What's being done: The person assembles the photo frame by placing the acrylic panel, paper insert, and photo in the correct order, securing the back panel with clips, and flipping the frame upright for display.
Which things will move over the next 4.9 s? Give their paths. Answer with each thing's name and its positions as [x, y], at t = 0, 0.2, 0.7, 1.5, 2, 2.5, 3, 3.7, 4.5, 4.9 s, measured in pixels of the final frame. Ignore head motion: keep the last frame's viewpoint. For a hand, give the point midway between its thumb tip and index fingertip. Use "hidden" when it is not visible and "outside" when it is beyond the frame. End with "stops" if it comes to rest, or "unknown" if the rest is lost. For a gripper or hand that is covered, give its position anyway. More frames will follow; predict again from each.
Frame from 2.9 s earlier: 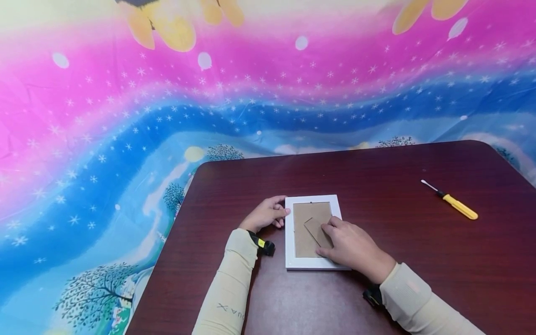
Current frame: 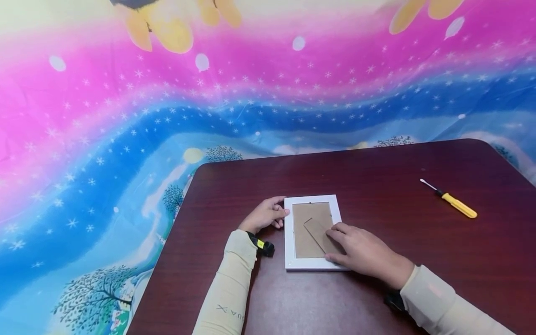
right hand: [330, 246] [331, 244] [341, 235] [362, 223] [369, 218] [378, 212] [401, 200] [417, 191] [433, 193] [447, 192]

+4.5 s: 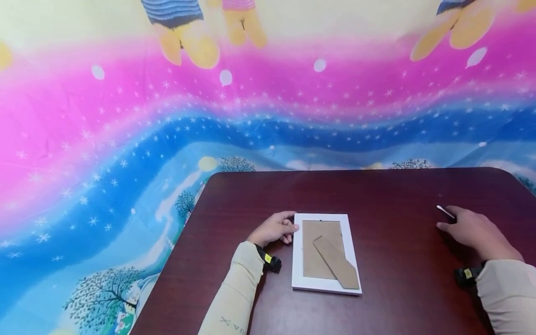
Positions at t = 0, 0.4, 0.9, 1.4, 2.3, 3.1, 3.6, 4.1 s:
yellow-handled screwdriver: [451, 215] [451, 215] [457, 223] [460, 224] [458, 227] [460, 220] [459, 223] [454, 220]
right hand: [450, 219] [465, 218] [463, 221] [459, 223] [458, 224] [461, 218] [457, 212] [447, 208]

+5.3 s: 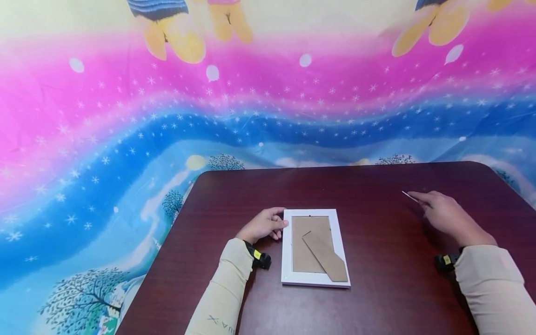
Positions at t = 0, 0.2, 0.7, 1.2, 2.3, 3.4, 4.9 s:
yellow-handled screwdriver: [419, 203] [418, 203] [408, 204] [385, 207] [359, 208] [333, 210] [323, 215]
right hand: [420, 199] [418, 197] [407, 197] [385, 203] [358, 204] [333, 211] [323, 215]

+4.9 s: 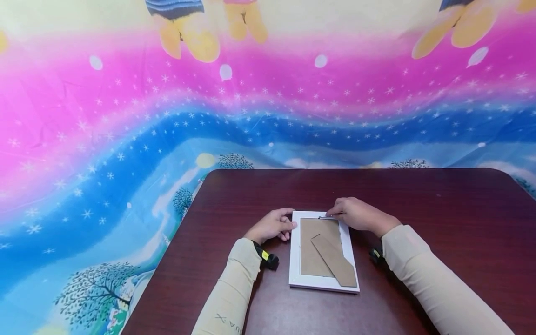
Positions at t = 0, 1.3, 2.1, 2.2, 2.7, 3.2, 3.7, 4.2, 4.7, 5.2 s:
yellow-handled screwdriver: [333, 219] [329, 219] [329, 220] [329, 220] [329, 220] [333, 219] [339, 222] [342, 222] [344, 221] [360, 248]
right hand: [333, 218] [331, 220] [330, 222] [330, 222] [331, 221] [331, 219] [336, 218] [337, 219] [338, 218] [344, 223]

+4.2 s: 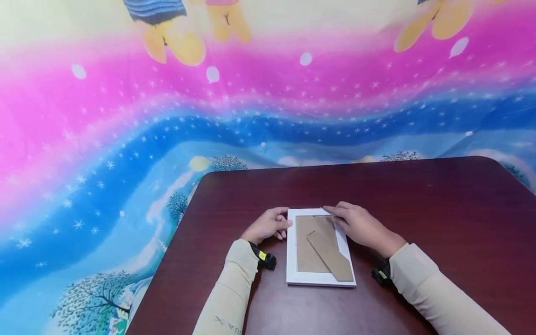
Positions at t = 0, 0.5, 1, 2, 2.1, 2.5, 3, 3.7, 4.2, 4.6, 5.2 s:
yellow-handled screwdriver: [335, 218] [336, 217] [353, 242] [350, 238] [349, 236] [351, 240] [350, 243] [349, 241] [346, 235] [349, 237] [347, 239]
right hand: [330, 215] [331, 213] [337, 218] [340, 228] [342, 230] [345, 234] [341, 236] [342, 235] [341, 233] [350, 235] [346, 236]

